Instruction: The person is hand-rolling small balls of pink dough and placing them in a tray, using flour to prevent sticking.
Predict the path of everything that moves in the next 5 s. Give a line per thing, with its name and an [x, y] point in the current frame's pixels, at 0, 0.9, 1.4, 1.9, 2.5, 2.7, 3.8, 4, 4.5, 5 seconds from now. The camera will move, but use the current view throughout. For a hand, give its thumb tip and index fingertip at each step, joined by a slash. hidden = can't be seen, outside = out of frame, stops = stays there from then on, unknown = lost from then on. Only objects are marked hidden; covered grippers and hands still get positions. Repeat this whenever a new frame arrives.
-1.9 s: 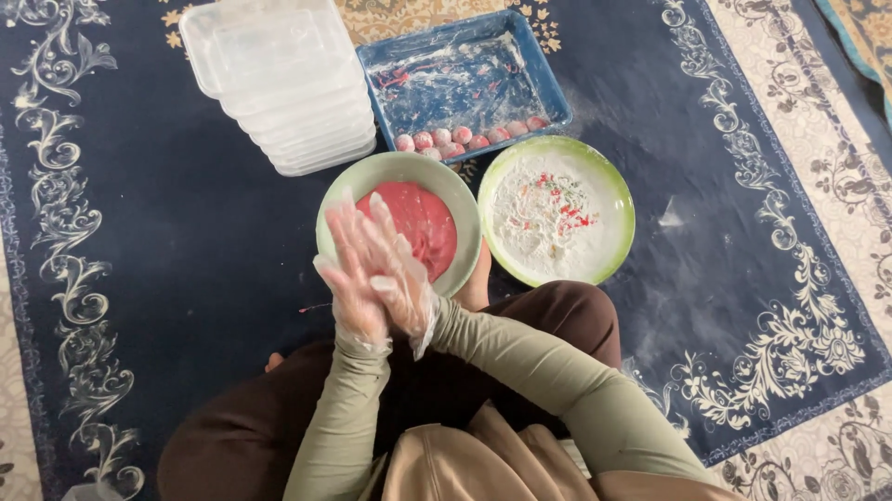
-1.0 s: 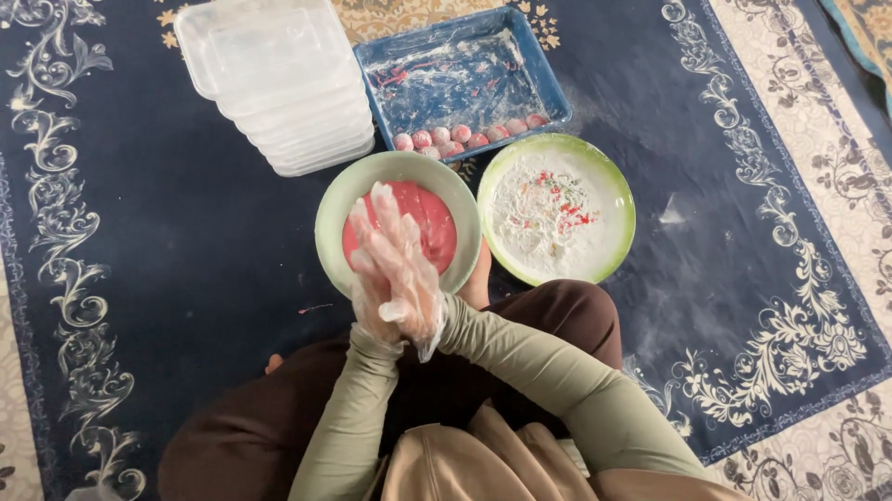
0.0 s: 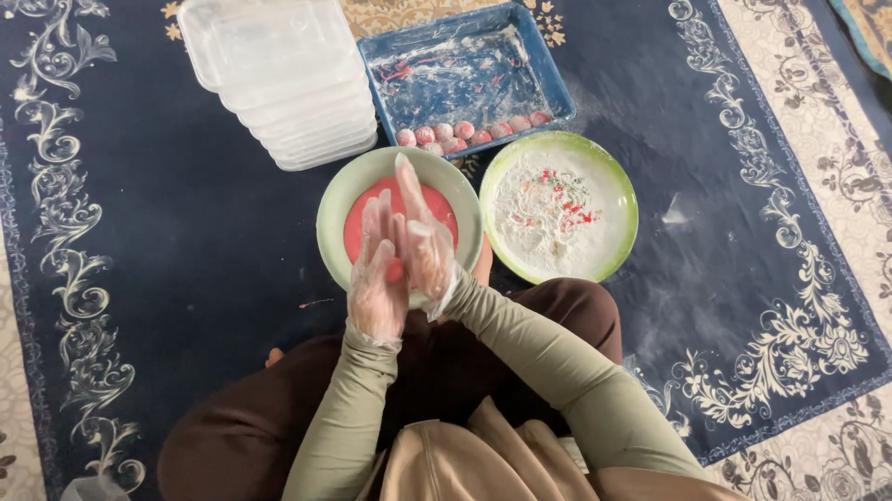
small pink dough ball: [394, 271] hidden hidden hidden hidden hidden [498, 211] stops
left hand: [387, 250]/[365, 206] [351, 257]/[326, 223] [331, 253]/[376, 209] [367, 273]/[345, 219] [376, 236]/[346, 198] [360, 237]/[337, 200] [379, 232]/[360, 206] [379, 232]/[362, 208] [378, 233]/[365, 212] [378, 234]/[371, 214]
right hand: [417, 224]/[405, 167] [357, 288]/[341, 226] [365, 286]/[353, 209] [368, 306]/[345, 226] [397, 256]/[373, 251] [408, 263]/[401, 240] [526, 186]/[520, 170] [529, 203]/[527, 186] [514, 205]/[512, 198] [504, 193]/[504, 188]

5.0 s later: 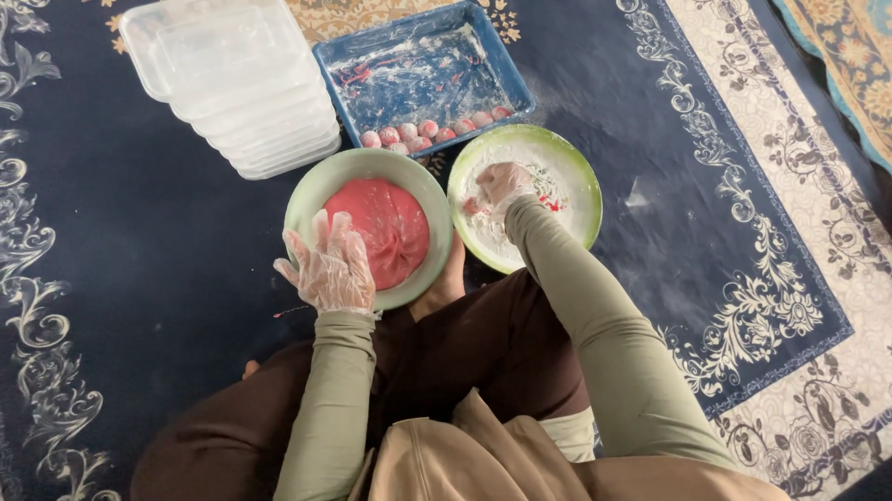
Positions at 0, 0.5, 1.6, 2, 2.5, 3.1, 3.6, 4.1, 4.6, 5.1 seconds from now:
small pink dough ball: [471, 207] hidden hidden [461, 126] [447, 118] [441, 126] stops
left hand: [354, 236]/[345, 217] [356, 237]/[345, 219] [358, 236]/[347, 217] [360, 232]/[347, 212] [360, 230]/[349, 211] [355, 238]/[343, 216] [353, 248]/[347, 226] [361, 250]/[352, 226] [366, 253]/[354, 227] [380, 245]/[360, 232]
right hand: [477, 188]/[477, 183] [468, 196]/[469, 196] [471, 204]/[474, 195] [464, 117]/[469, 108] [445, 121]/[445, 114] [369, 250]/[366, 219] [415, 314]/[397, 281] [386, 253]/[393, 256] [399, 225]/[387, 206] [366, 241]/[360, 228]

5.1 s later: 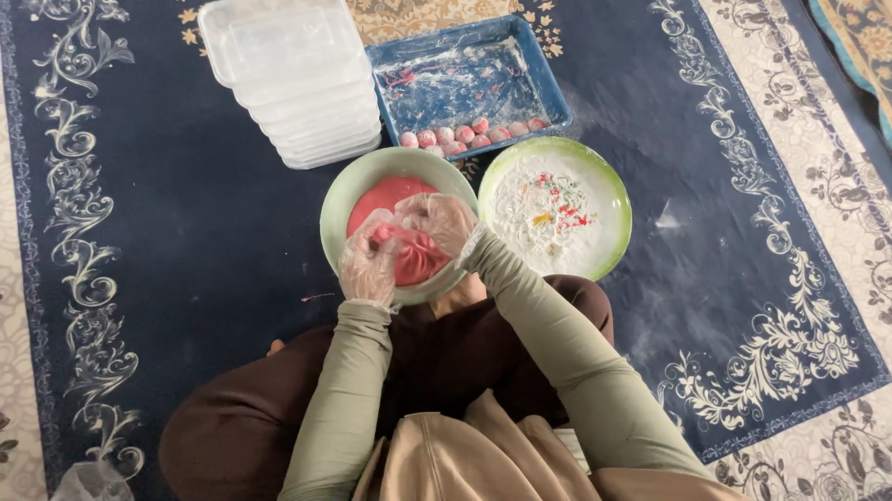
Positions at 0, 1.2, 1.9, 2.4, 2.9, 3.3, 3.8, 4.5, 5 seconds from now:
small piece of pink dough: [386, 234] [360, 232] [377, 239] [389, 233] [390, 236] [369, 221] [383, 229] [369, 229] [384, 229]
left hand: [411, 232]/[393, 219] [357, 231]/[349, 209] [401, 238]/[359, 200] [402, 239]/[362, 202] [390, 251]/[357, 205] [369, 233]/[324, 207] [385, 227]/[344, 202] [379, 238]/[338, 203] [398, 226]/[369, 198]
right hand: [398, 228]/[393, 215] [407, 239]/[419, 239] [367, 251]/[381, 218] [399, 211]/[399, 214] [379, 229]/[393, 222] [381, 230]/[374, 219] [392, 218]/[395, 209] [389, 251]/[374, 227] [379, 233]/[381, 218]

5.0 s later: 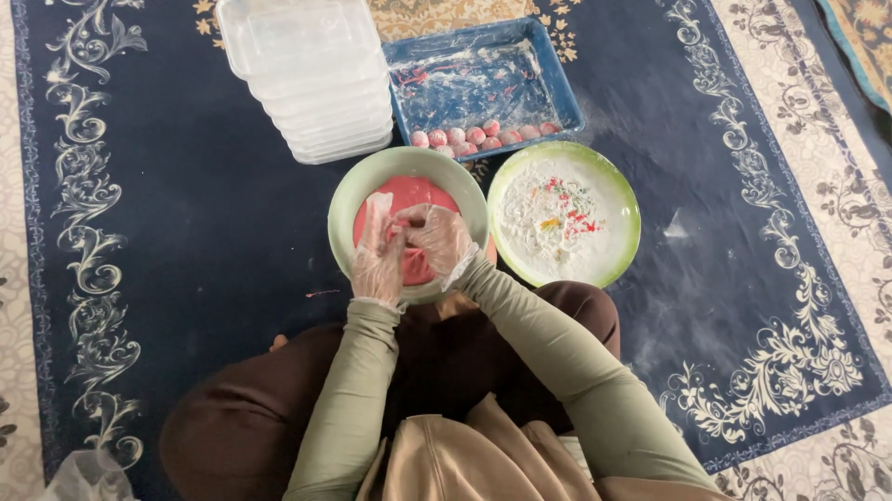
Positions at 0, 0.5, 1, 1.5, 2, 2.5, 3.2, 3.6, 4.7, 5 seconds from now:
left hand: [410, 225]/[382, 196] [385, 230]/[372, 207] [392, 235]/[368, 205] [406, 232]/[373, 202] [389, 232]/[369, 199] [389, 235]/[359, 201] [387, 230]/[364, 205] [402, 235]/[372, 198] [386, 231]/[369, 198] [399, 232]/[372, 200]
right hand: [390, 231]/[393, 216] [442, 187]/[448, 179] [391, 227]/[384, 225] [396, 223]/[402, 211] [443, 181]/[453, 176] [394, 262]/[382, 227] [423, 202]/[426, 195] [408, 204]/[406, 211] [428, 195]/[436, 188] [413, 206]/[422, 205]

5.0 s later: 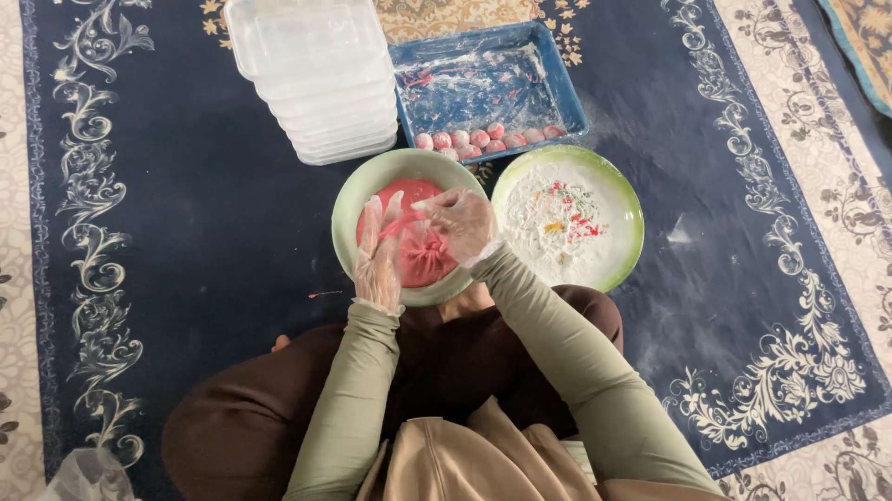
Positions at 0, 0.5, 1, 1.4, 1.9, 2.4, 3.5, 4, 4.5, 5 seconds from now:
small piece of pink dough: [399, 224] [390, 230] [402, 226] [410, 225] [402, 226] [392, 225] [406, 231] [402, 230] [414, 234] [403, 225]
left hand: [401, 232]/[375, 200] [400, 228]/[375, 195] [399, 227]/[380, 212] [401, 226]/[388, 221] [403, 227]/[394, 218] [391, 225]/[376, 214] [412, 235]/[389, 202] [425, 239]/[384, 200] [422, 254]/[391, 194] [410, 218]/[381, 196]
right hand: [416, 207]/[424, 206] [408, 219]/[409, 202] [411, 221]/[415, 208] [426, 209]/[429, 200] [407, 213]/[411, 206] [410, 214]/[412, 207] [413, 218]/[408, 216] [416, 223]/[410, 202] [413, 221]/[416, 228] [401, 224]/[408, 222]

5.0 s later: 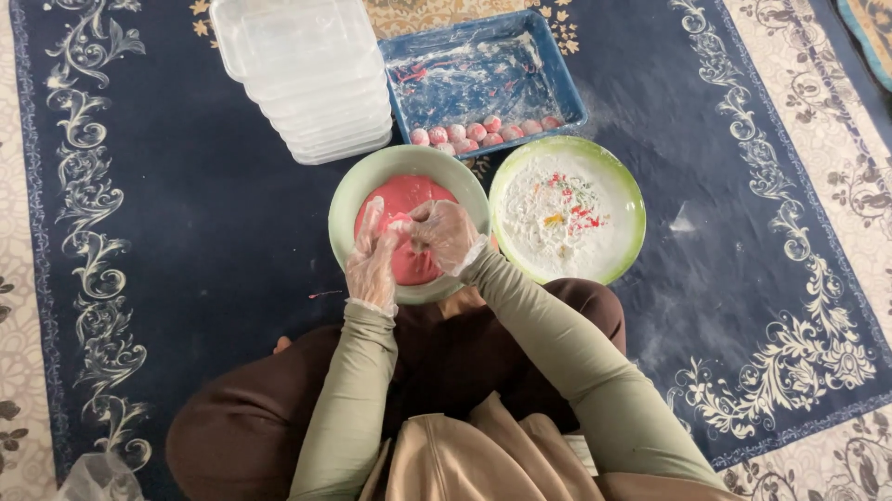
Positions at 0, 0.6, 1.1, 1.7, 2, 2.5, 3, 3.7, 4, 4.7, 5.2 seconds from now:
left hand: [404, 217]/[375, 195] [377, 226]/[353, 200] [384, 228]/[350, 206] [374, 227]/[341, 210] [386, 227]/[342, 204] [391, 224]/[348, 197] [398, 225]/[361, 192] [383, 240]/[369, 206] [401, 243]/[398, 213] [368, 222]/[373, 204] [375, 224]/[372, 208]
right hand: [396, 223]/[404, 220] [388, 219]/[397, 209] [391, 235]/[397, 213] [400, 212]/[405, 211] [400, 205]/[402, 210] [406, 216]/[408, 212] [403, 212]/[402, 202] [398, 249]/[385, 236] [390, 240]/[386, 227] [401, 209]/[409, 198] [425, 182]/[425, 184]

